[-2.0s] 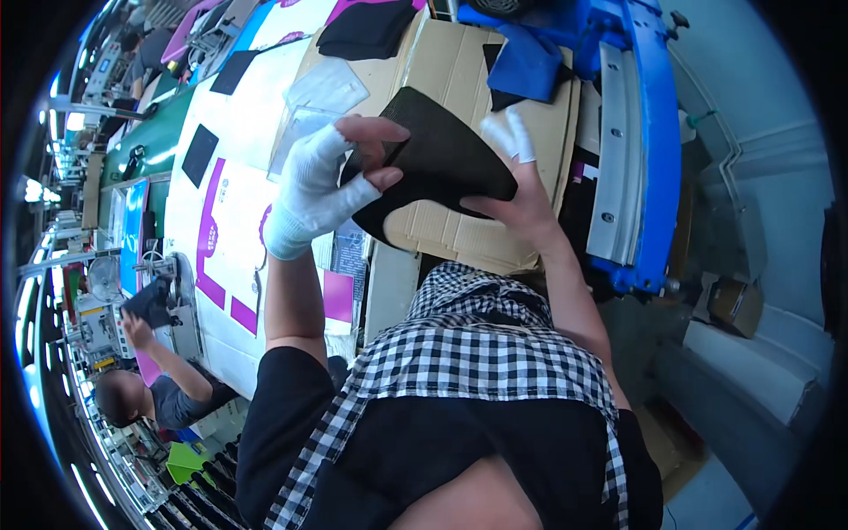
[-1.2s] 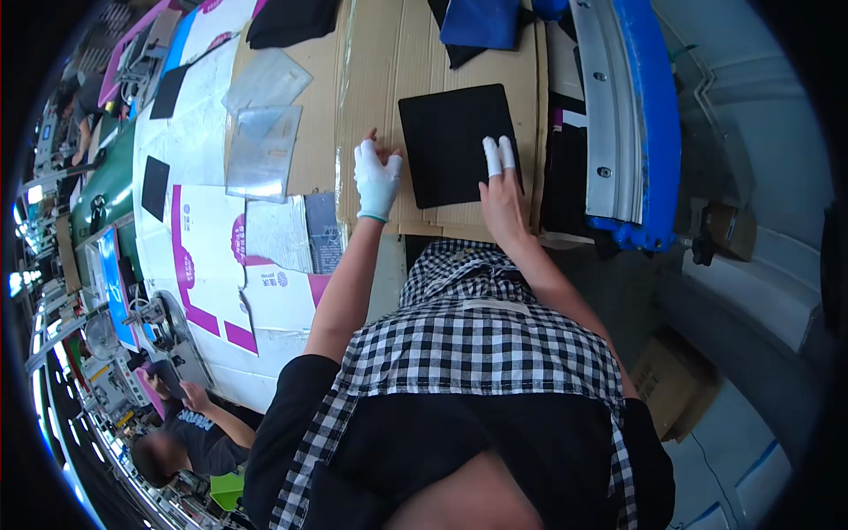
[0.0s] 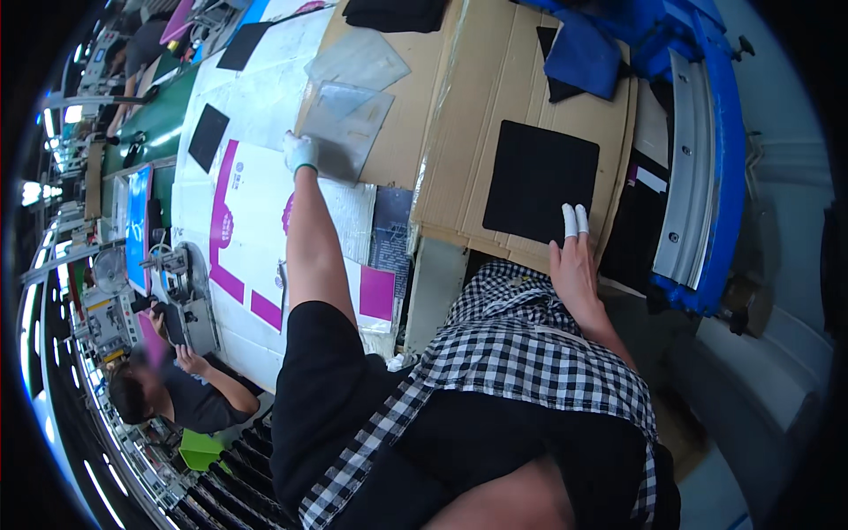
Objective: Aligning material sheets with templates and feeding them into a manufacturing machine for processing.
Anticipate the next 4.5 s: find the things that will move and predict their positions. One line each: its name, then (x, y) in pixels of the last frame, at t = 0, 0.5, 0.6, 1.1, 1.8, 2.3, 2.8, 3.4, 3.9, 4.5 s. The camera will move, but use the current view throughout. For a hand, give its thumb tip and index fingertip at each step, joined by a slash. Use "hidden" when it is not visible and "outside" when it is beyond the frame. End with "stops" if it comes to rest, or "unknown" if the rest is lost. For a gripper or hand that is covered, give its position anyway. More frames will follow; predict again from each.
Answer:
translucent slotted plastic template: (343, 130) (339, 124) (337, 119) (435, 197) (480, 163) (511, 191) (489, 186) (531, 190) (546, 199) (545, 186)
left hand: (304, 138)/(303, 144) (292, 121)/(284, 114) (286, 118)/(282, 104) (426, 161)/(462, 142) (498, 193)/(507, 192) (395, 161)/(406, 141) (393, 175)/(373, 145) (439, 177)/(401, 124) (477, 183)/(473, 149) (486, 165)/(490, 140)
right hand: (556, 243)/(570, 210) (546, 244)/(558, 215) (542, 240)/(555, 213) (520, 181)/(522, 150) (593, 175)/(593, 120) (564, 164)/(595, 147) (546, 170)/(580, 157) (554, 196)/(591, 172) (577, 214)/(608, 200) (576, 199)/(603, 191)

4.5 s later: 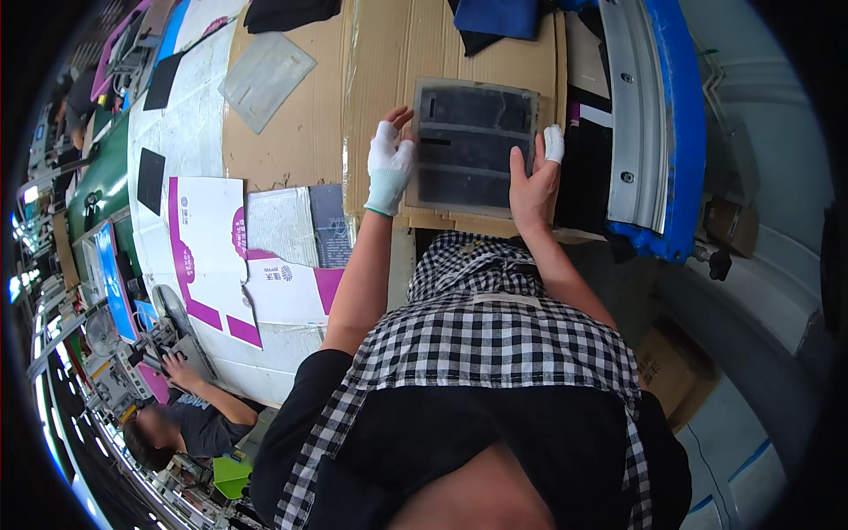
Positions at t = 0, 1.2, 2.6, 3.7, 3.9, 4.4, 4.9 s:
left hand: (410, 140)/(408, 112) (415, 143)/(413, 120) (420, 144)/(415, 123) (431, 136)/(425, 119) stops
right hand: (513, 153)/(544, 138) (515, 149)/(541, 136) (510, 147)/(537, 130) (508, 146)/(528, 131) stops

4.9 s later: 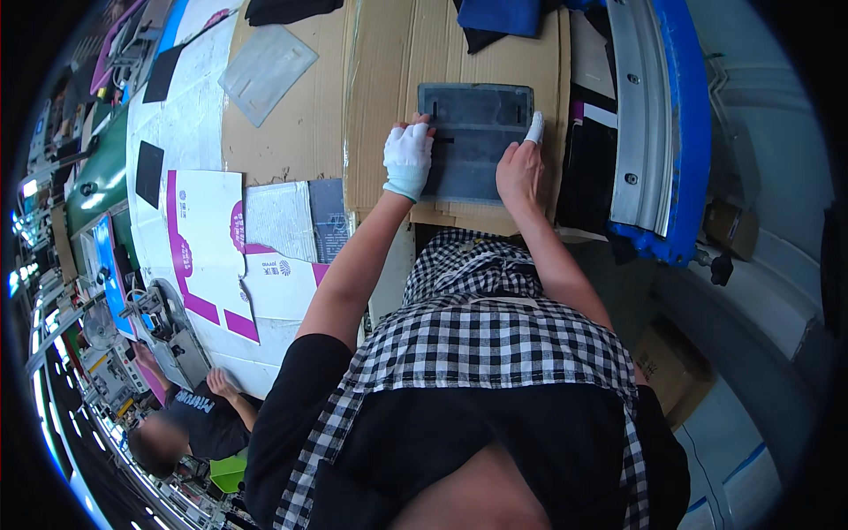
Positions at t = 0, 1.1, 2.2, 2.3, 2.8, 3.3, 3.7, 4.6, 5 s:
black fabric sheet: (474, 142) (474, 142) (474, 142) (474, 142) (474, 142) (478, 138) (467, 135) (472, 172) (482, 181)
translucent slotted plastic template: (474, 142) (470, 143) (470, 143) (470, 143) (470, 143) (470, 140) (451, 136) (447, 158) (456, 163)
left hand: (429, 133)/(427, 118) (426, 137)/(427, 117) (451, 77)/(443, 55) (464, 78)/(454, 60) (475, 91)/(461, 80) (471, 94)/(468, 87) (428, 76)/(433, 62) (426, 70)/(427, 39) (428, 74)/(429, 38)
right hand: (517, 143)/(530, 130) (478, 151)/(493, 117) (468, 157)/(478, 121) (470, 159)/(481, 123) (468, 161)/(483, 127) (466, 162)/(485, 130) (497, 117)/(543, 87) (499, 121)/(519, 65) (509, 119)/(526, 67)

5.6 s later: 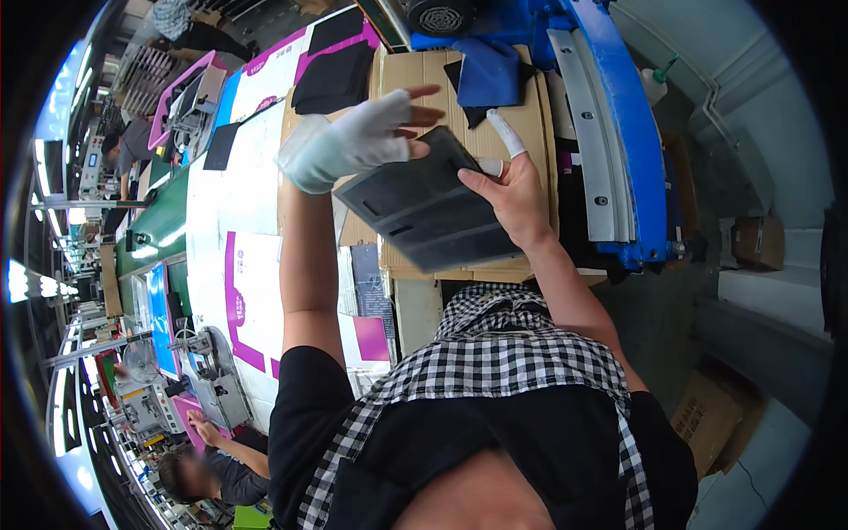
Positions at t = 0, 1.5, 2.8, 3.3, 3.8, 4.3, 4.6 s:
black fabric sheet: (431, 205) (435, 122) (746, 179) (757, 152) (801, 198) (739, 155) (687, 137)
translucent slotted plastic template: (431, 205) (435, 122) (746, 179) (757, 152) (801, 198) (739, 155) (687, 137)
left hand: (424, 140)/(443, 100) (334, 124)/(343, 109) (624, 102)/(601, 57) (672, 98)/(627, 38) (760, 156)/(723, 89) (538, 72)/(546, 96) (476, 128)/(499, 151)
right hand: (467, 177)/(493, 122) (490, 146)/(476, 127) (782, 210)/(781, 171) unknown

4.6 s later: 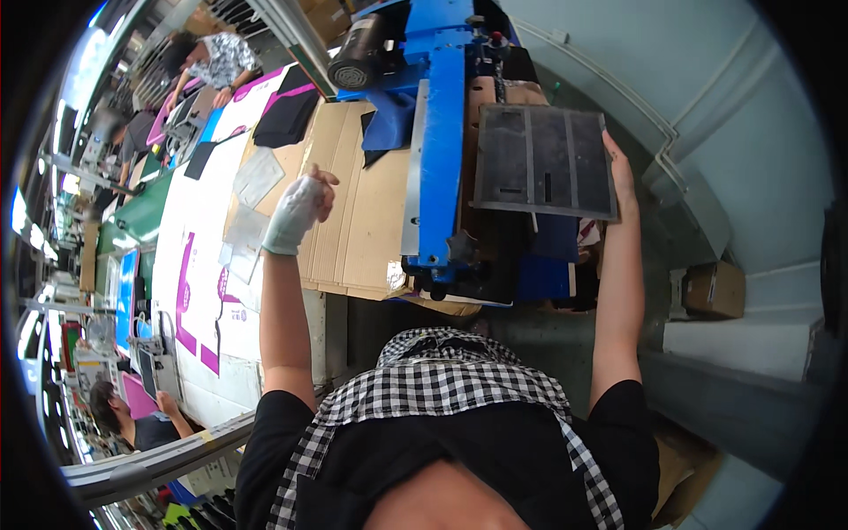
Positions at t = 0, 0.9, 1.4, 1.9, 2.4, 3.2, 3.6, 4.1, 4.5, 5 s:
black fabric sheet: (546, 160) (409, 164) (462, 98) (558, 138) (501, 155) (229, 203) (190, 341) stops
translucent slotted plastic template: (546, 160) (409, 164) (462, 98) (558, 138) (501, 155) (229, 203) (190, 341) stops
left hand: (313, 165)/(336, 182) (350, 144)/(368, 159) (381, 61)/(405, 72) (392, 75)/(414, 99) (403, 126)/(404, 152) (197, 221)/(201, 223) (220, 270)/(219, 277) (301, 242)/(301, 246) (297, 213)/(296, 214) (300, 132)/(300, 124)
right hand: (603, 134)/(582, 134) (559, 146)/(554, 152) (584, 108)/(544, 102) (634, 148)/(610, 134) (561, 151)/(532, 157) (616, 192)/(601, 197) (618, 202)/(612, 196) (591, 203)/(589, 197) (603, 261)/(605, 253) (590, 296)/(599, 292)

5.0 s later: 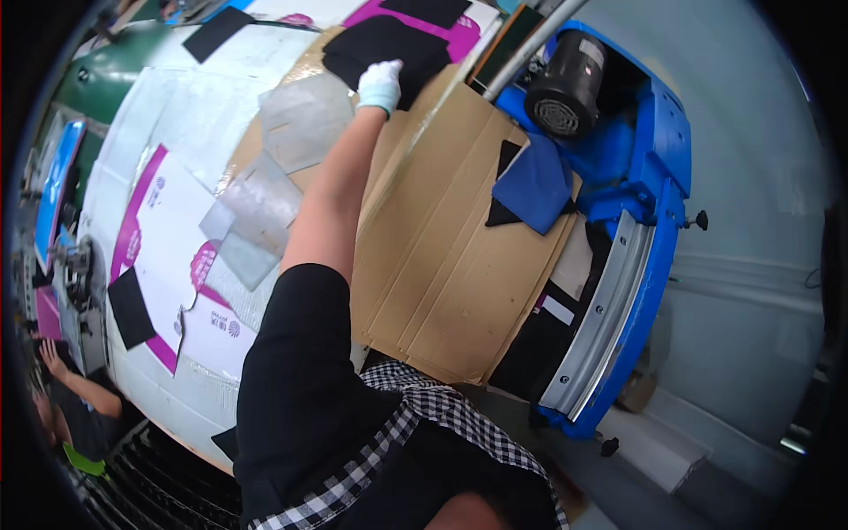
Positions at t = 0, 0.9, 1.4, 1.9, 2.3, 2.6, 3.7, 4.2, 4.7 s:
black fabric sheet: (386, 53) (373, 82) (480, 300) (437, 326) (441, 323) (458, 329) (470, 310) stops
translucent slotted plastic template: (252, 219) (252, 219) (252, 219) (252, 219) (252, 219) (252, 219) (252, 219) (252, 219) (256, 197)
left hand: (395, 81)/(400, 70) (374, 64)/(373, 61) (459, 337)/(482, 334) (395, 329)/(412, 309) (456, 322)/(476, 300) (459, 307)/(471, 282) (412, 315)/(421, 290) (227, 224)/(222, 222) (207, 194)/(206, 188)
right hand: (584, 406)/(587, 400) (531, 434)/(535, 432) (512, 433)/(516, 430) (471, 418)/(474, 407) (469, 369)/(476, 357) (459, 370)/(464, 363) (457, 367)/(460, 350) (468, 373)/(477, 354) (456, 363)/(465, 342)

